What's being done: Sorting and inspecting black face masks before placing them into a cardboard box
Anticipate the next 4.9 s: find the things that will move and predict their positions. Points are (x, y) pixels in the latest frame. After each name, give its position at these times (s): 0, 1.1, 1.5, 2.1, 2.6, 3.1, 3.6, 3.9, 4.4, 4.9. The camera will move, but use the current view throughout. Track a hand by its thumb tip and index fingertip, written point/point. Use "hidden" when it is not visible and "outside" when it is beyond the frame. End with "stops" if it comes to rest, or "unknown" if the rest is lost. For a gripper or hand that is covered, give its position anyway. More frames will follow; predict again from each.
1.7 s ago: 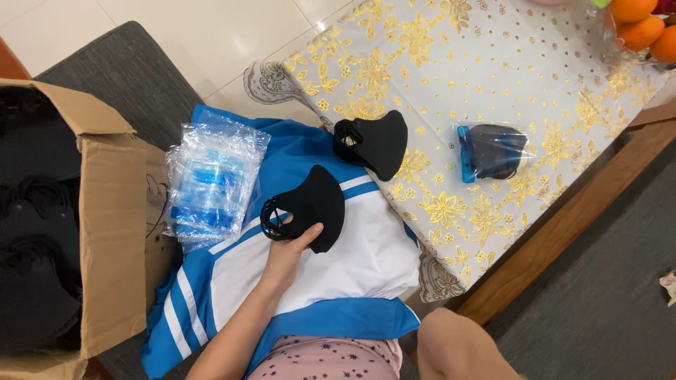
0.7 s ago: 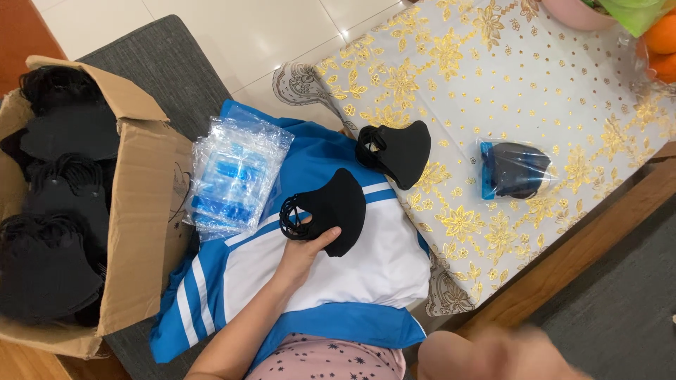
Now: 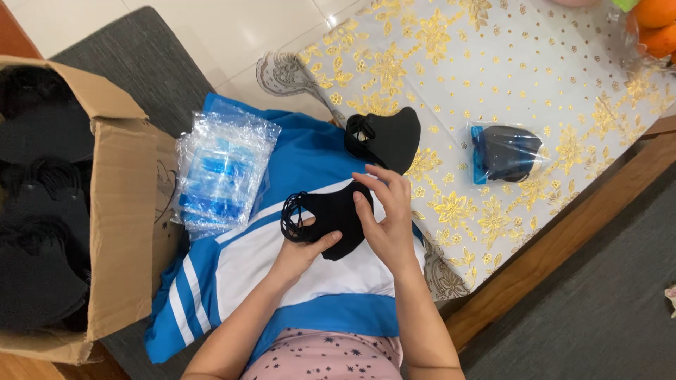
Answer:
bunch of black face masks: (332, 217) (315, 206) (314, 204) (315, 203) (317, 202) (326, 213) (326, 213) (324, 211) (315, 196) (313, 198)
black face mask: hidden hidden hidden hidden hidden hidden hidden hidden (312, 212) (388, 135)
left hand: (347, 231)/(342, 218) (331, 217)/(318, 205) (333, 216)/(313, 202) (338, 213)/(310, 203) (340, 212)/(318, 198) (343, 221)/(333, 216) (345, 223)/(333, 216) (342, 224)/(331, 220) (330, 217)/(321, 208) (327, 211)/(318, 199)
right hand: (356, 192)/(353, 171) (401, 158)/(402, 158) (405, 150)/(407, 147) (362, 150)/(373, 123) (371, 154)/(384, 125) (346, 185)/(345, 172) (350, 186)/(347, 170) (352, 188)/(348, 184) (335, 216)/(330, 211) (397, 150)/(401, 143)

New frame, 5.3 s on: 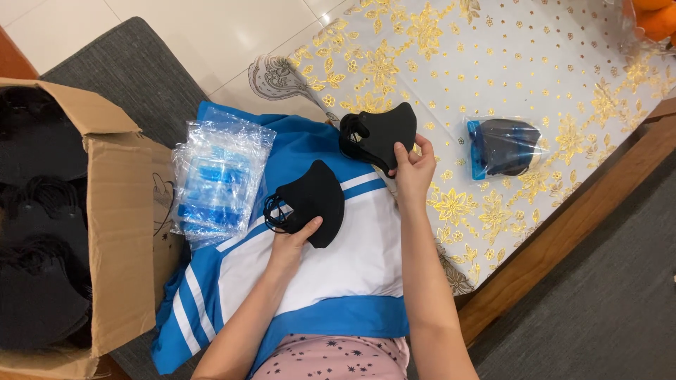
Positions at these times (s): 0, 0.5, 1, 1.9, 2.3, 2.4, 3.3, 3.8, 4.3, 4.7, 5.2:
bunch of black face masks: (311, 203) (312, 202) (315, 213) (294, 209) (307, 194) (311, 200) (305, 210) (306, 210) (315, 211) (310, 204) (327, 208)
black face mask: hidden hidden hidden hidden (312, 195) (314, 201) (384, 133) (385, 133) (385, 133) (385, 133) hidden
left hand: (325, 217)/(315, 203) (327, 217)/(316, 202) (330, 227)/(320, 217) (312, 220)/(300, 212) (322, 208)/(309, 202) (331, 216)/(316, 203) (321, 219)/(306, 203) (321, 220)/(307, 202) (330, 221)/(317, 201) (325, 216)/(314, 198) (340, 223)/(334, 209)
right hand: (398, 146)/(408, 137) (398, 149)/(419, 138) (358, 194)/(364, 176) (325, 197)/(332, 185) (328, 215)/(327, 213) (334, 219)/(332, 218) (394, 157)/(395, 160) (401, 154)/(412, 162) (388, 153)/(398, 129) (385, 158)/(394, 134) (358, 207)/(366, 176)

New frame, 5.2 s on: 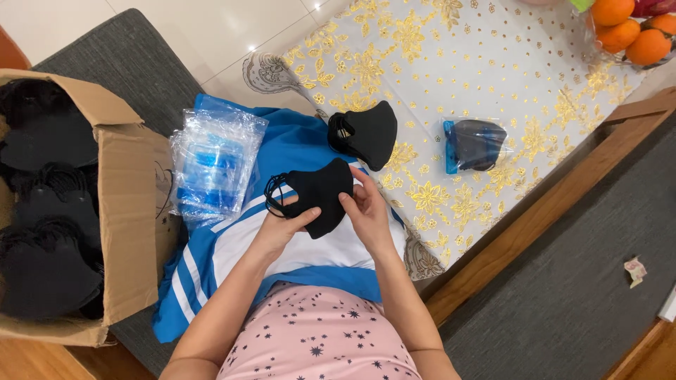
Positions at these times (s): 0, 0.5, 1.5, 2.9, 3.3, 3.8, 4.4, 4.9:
bunch of black face masks: (316, 196) (313, 206) (297, 187) (300, 193) (306, 189) (322, 208) (306, 189) (300, 192)
black face mask: hidden hidden (356, 142) (370, 129) hidden hidden hidden hidden
black face mask: hidden hidden hidden hidden hidden hidden (299, 194) (374, 129)
left hand: (327, 209)/(322, 197) (323, 215)/(319, 205) (310, 201)/(301, 189) (310, 207)/(303, 195) (316, 202)/(310, 195) (330, 223)/(326, 220) (318, 205)/(310, 201) (313, 207)/(303, 196)
right hand: (344, 196)/(351, 169) (343, 186)/(339, 177) (368, 166)/(370, 166) (352, 152)/(357, 128) (348, 172)/(355, 143) (339, 182)/(339, 164) (318, 205)/(315, 205) (375, 156)/(375, 157)

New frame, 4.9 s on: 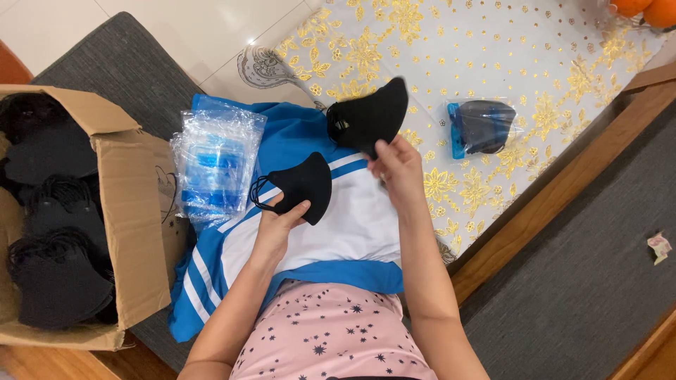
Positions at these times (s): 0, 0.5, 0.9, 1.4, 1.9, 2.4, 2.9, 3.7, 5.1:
bunch of black face masks: (301, 187) (303, 189) (303, 189) (304, 188) (320, 193) (316, 196) (307, 186) (302, 188) (311, 183)
black face mask: hidden hidden hidden hidden hidden hidden (313, 192) (370, 119) hidden
left hand: (315, 201)/(304, 191) (317, 203)/(306, 192) (315, 203)/(305, 190) (315, 201)/(307, 189) (329, 201)/(323, 195) (324, 203)/(318, 205) (319, 200)/(312, 199) (314, 198)/(305, 189) (320, 193)/(314, 189)
right hand: (376, 145)/(376, 146) (383, 136)/(384, 143) (383, 138)/(384, 145) (382, 138)/(397, 141) (339, 184)/(340, 169) (343, 180)/(340, 177) (329, 192)/(328, 189) (383, 131)/(395, 118) (340, 189)/(336, 183)

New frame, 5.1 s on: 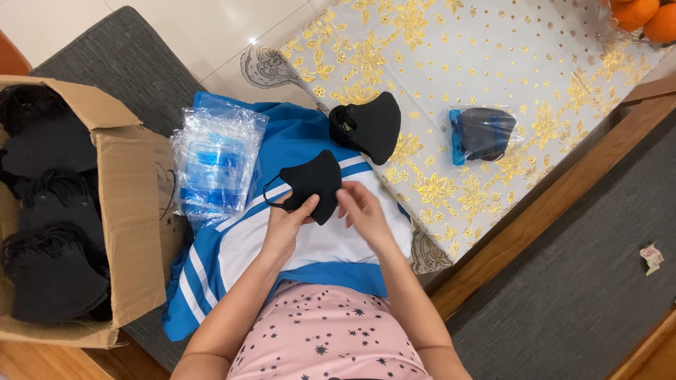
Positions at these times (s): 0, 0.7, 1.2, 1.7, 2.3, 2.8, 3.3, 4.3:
bunch of black face masks: (312, 185) (373, 122) hidden hidden hidden hidden hidden hidden
stack of black face masks: (368, 126) (368, 126) (368, 126) (367, 128) (385, 130) (380, 133) (366, 167) (356, 180)
left hand: (321, 195)/(315, 191) (308, 206)/(295, 183) (309, 197)/(303, 175) (352, 121)/(349, 91) (373, 149)/(402, 109) (373, 147)/(401, 129) (360, 161)/(343, 127) (260, 164)/(229, 142)
right hand: (340, 192)/(337, 185) (387, 130)/(389, 127) (376, 138)/(407, 125) (369, 140)/(395, 127) (391, 153)/(404, 133) (390, 155)/(402, 138) (371, 178)/(377, 165) (360, 183)/(367, 179)

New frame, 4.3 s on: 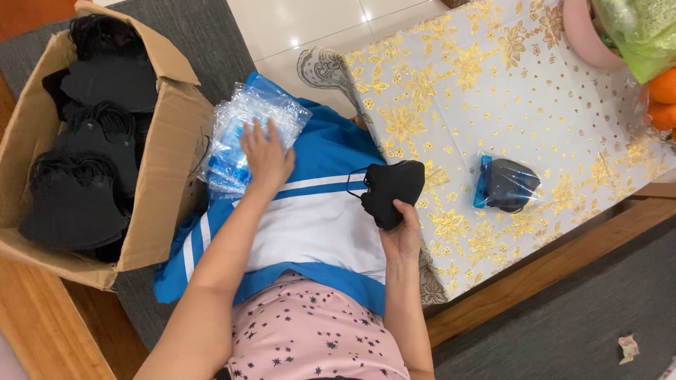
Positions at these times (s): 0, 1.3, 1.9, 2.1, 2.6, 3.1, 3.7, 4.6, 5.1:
stack of black face masks: (392, 191) (449, 223) (413, 221) (418, 223) (422, 223) (417, 221) (407, 222) (412, 223) (432, 226)
clear and blue plastic bag: (257, 132) (366, 187) (361, 182) (361, 184) (360, 179) (359, 178) (359, 178) (359, 181) (344, 201)
left hand: (294, 153)/(273, 125) (370, 227)/(370, 211) (385, 214)/(376, 202) (383, 206)/(378, 202) (378, 235)/(390, 196) (383, 224)/(378, 211) (379, 195)/(373, 193) (371, 230)/(384, 192) (372, 187)/(375, 184)
right hand: (393, 195)/(399, 193) (447, 227)/(460, 222) (417, 229)/(429, 216) (424, 231)/(435, 216) (430, 232)/(439, 216) (426, 230)/(434, 214) (414, 229)/(422, 213) (421, 231)/(429, 216) (438, 235)/(448, 220)

